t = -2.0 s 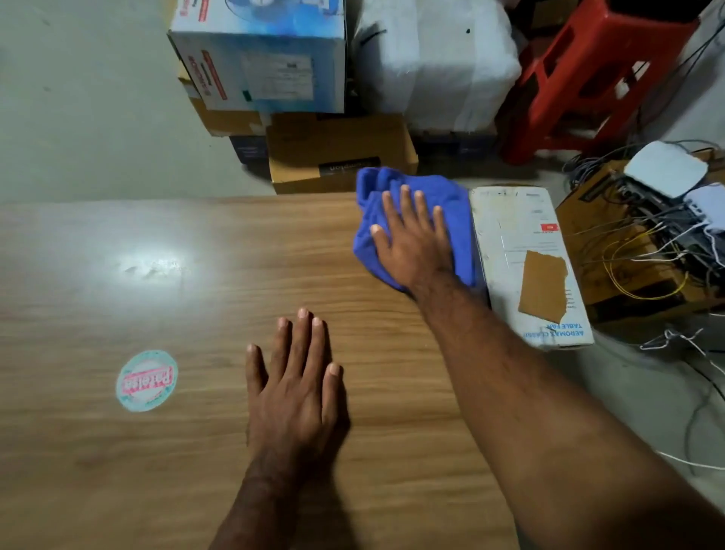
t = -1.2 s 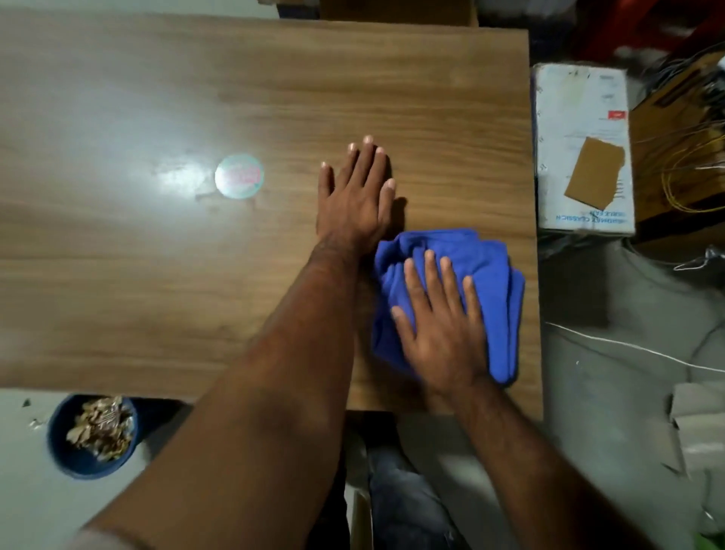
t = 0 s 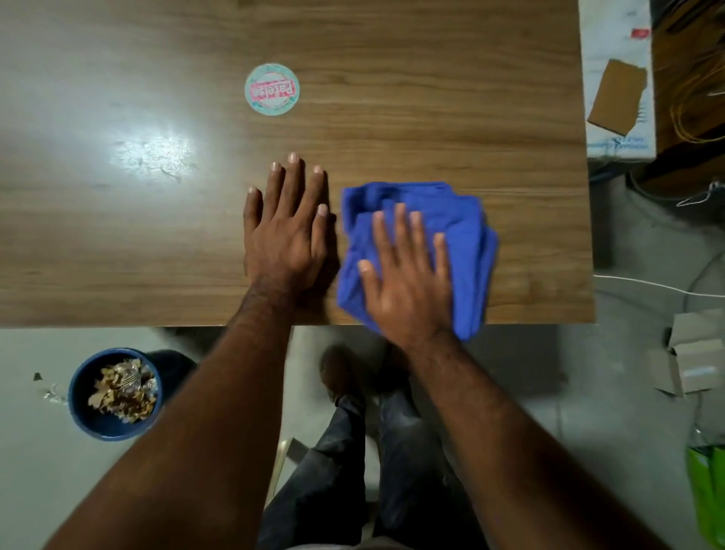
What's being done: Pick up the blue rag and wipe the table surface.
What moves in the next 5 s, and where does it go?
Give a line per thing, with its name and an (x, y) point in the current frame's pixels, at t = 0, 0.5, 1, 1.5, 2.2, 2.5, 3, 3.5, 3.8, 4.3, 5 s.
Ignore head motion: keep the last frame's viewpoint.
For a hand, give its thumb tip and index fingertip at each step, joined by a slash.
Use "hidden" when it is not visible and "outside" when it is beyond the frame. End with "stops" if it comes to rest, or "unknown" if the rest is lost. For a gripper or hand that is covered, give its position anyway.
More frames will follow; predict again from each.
blue rag: (415, 256) (393, 212) (420, 261) (433, 226) (353, 129) (411, 46) (389, 138) (316, 4) outside outside (431, 134)
left hand: (318, 210)/(311, 168) (308, 210)/(286, 168) (306, 210)/(290, 169) (290, 184)/(277, 147) (265, 173)/(248, 128) (268, 172)/(251, 126) (256, 76)/(244, 45) (242, 75)/(227, 37) (248, 73)/(233, 32) (248, 76)/(233, 35) (246, 76)/(233, 40)
right hand: (369, 257)/(388, 213) (344, 209)/(366, 164) (375, 257)/(403, 215) (387, 220)/(415, 179) (305, 127)/(324, 86) (370, 35)/(398, 1) (341, 139)/(357, 93) (263, 0)/outside outside outside (390, 112)/(427, 84)

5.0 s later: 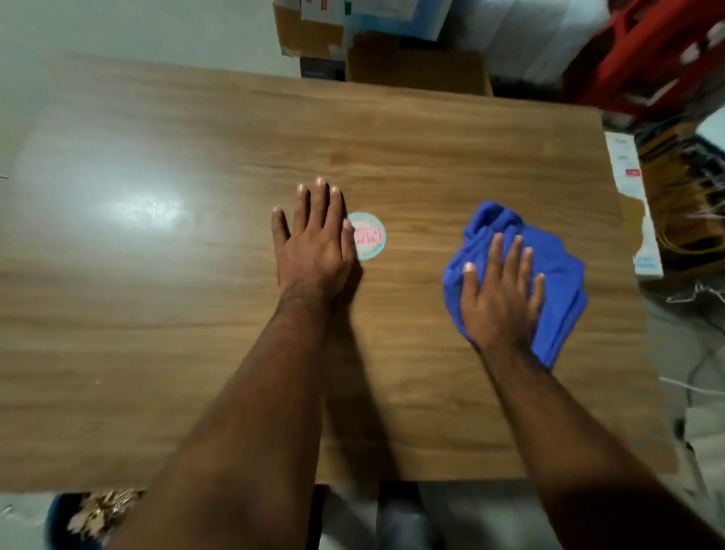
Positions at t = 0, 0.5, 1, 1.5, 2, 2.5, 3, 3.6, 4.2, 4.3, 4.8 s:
blue rag: (514, 285) (501, 365) (436, 418) (297, 410) (371, 287) (428, 354) (413, 289) (414, 306) (443, 228) (383, 231) (377, 205)
left hand: (343, 224)/(330, 191) (246, 383)/(237, 329) (242, 379)/(236, 328) (230, 383)/(235, 330) (189, 361)/(181, 309) (186, 359)/(177, 306) (188, 359)/(179, 306) (242, 283)/(230, 239) (264, 241)/(254, 202) stops
right hand: (476, 263)/(506, 239) (460, 346)/(494, 318) (392, 413)/(419, 368) (244, 417)/(265, 363) (326, 275)/(361, 243) (389, 333)/(427, 306) (372, 277)/(403, 244) (372, 296)/(400, 259) (400, 214)/(431, 189) (339, 225)/(366, 192) (338, 196)/(362, 163)

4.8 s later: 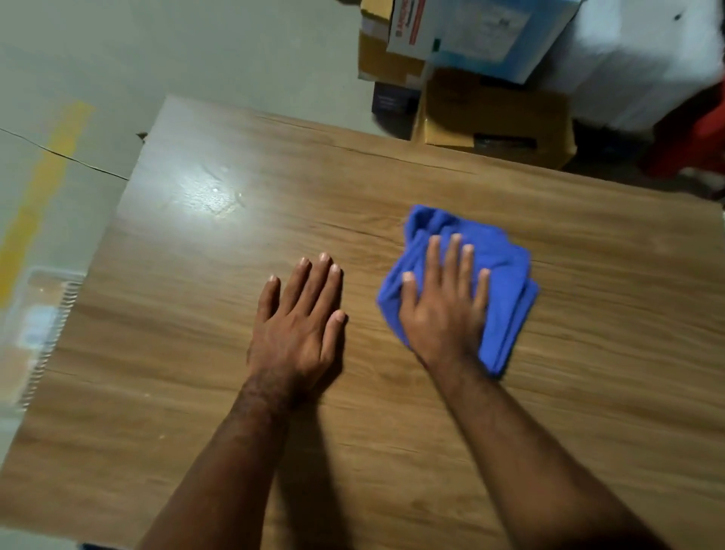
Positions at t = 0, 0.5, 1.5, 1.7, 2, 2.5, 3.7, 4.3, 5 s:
blue rag: (458, 289) (574, 218) (430, 464) (451, 548) (267, 515) (253, 494) (157, 480) (140, 437) (167, 421)
left hand: (333, 312)/(328, 267) (335, 312)/(330, 267) (279, 374)/(283, 325) (226, 422)/(232, 367) (224, 418)/(225, 367) (184, 423)/(209, 362) (203, 463)/(193, 410) (190, 416)/(173, 367) (210, 402)/(192, 353)
right hand: (417, 273)/(448, 241) (536, 203)/(569, 185) (382, 446)/(417, 405) (409, 511)/(457, 480) (212, 508)/(252, 453) (204, 482)/(238, 431) (302, 416)/(315, 376) (282, 427)/(319, 374) (288, 426)/(325, 376)

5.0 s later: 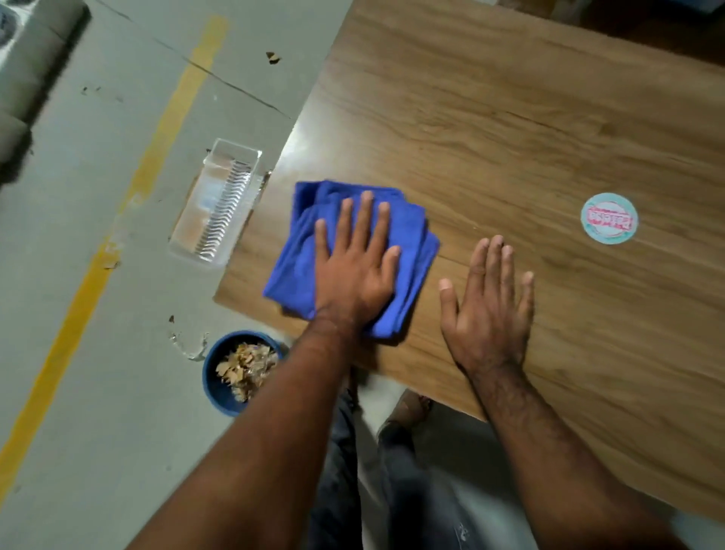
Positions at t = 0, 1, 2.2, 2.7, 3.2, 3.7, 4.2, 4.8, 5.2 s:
blue rag: (351, 259) (386, 135) (408, 49) (569, 67) (359, 69) (348, 247) (269, 273) (265, 273) (440, 295)
left hand: (390, 248)/(377, 207) (422, 121)/(403, 85) (447, 36)/(442, 6) (611, 85)/(626, 53) (395, 51)/(387, 20) (388, 238)/(379, 198) (298, 254)/(278, 216) (304, 260)/(286, 223) (489, 295)/(475, 249)
right hand: (455, 281)/(497, 244) (468, 280)/(508, 245) (506, 143)/(546, 112) (521, 176)/(535, 148) (507, 139)/(548, 110) (468, 203)/(503, 170) (466, 203)/(500, 167) (510, 269)/(552, 238) (550, 279)/(587, 245)

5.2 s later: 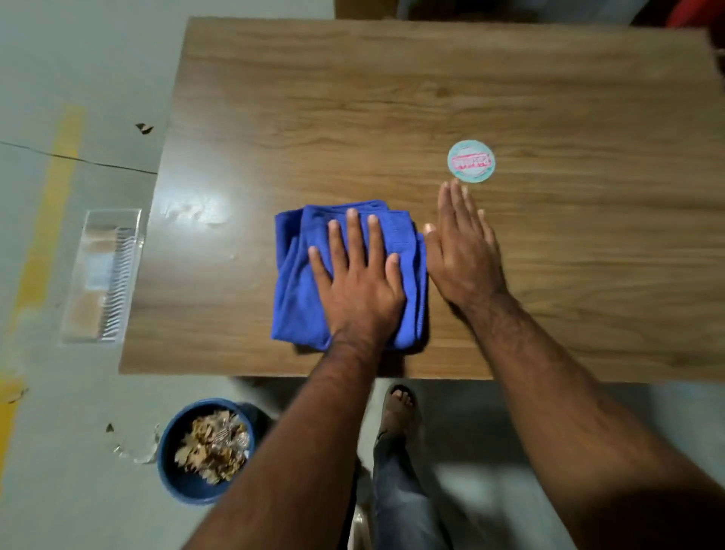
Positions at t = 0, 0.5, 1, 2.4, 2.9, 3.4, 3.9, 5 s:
blue rag: (350, 277) (379, 121) (407, 119) (164, 308) (269, 188) (227, 67) (199, 180) (272, 327)
left hand: (391, 259)/(366, 224) (415, 98)/(391, 73) (446, 108)/(433, 77) (199, 280)/(174, 244) (303, 175)/(292, 147) (258, 44)/(244, 21) (233, 154)/(210, 128) (259, 435)/(232, 360)
right hand: (435, 225)/(454, 186) (471, 229)/(503, 197) (468, 228)/(495, 193) (319, 237)/(331, 194) (329, 237)/(341, 197) (325, 234)/(339, 190) (323, 235)/(338, 191) (335, 379)/(315, 358)

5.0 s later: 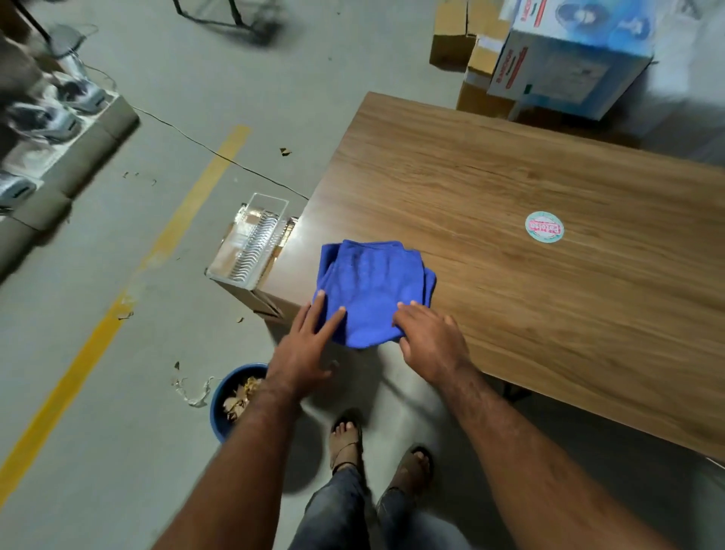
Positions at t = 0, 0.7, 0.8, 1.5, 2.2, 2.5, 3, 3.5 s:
blue rag: (373, 293) (535, 249) (517, 240) (393, 180) (241, 105) (177, 96) (197, 198) (238, 232)
left hand: (338, 366)/(338, 307) (447, 188)/(452, 183) (448, 151)/(435, 153) (322, 193)/(308, 142) (134, 62)/(159, 75) (114, 119)/(94, 92) (180, 218)/(161, 220) (229, 247)/(223, 248)
right hand: (405, 343)/(396, 324) (655, 163)/(651, 161) (694, 142)/(681, 118) (489, 178)/(478, 132) (319, 45)/(322, 43) (245, 64)/(259, 43) (240, 167)/(212, 155) (255, 212)/(250, 212)

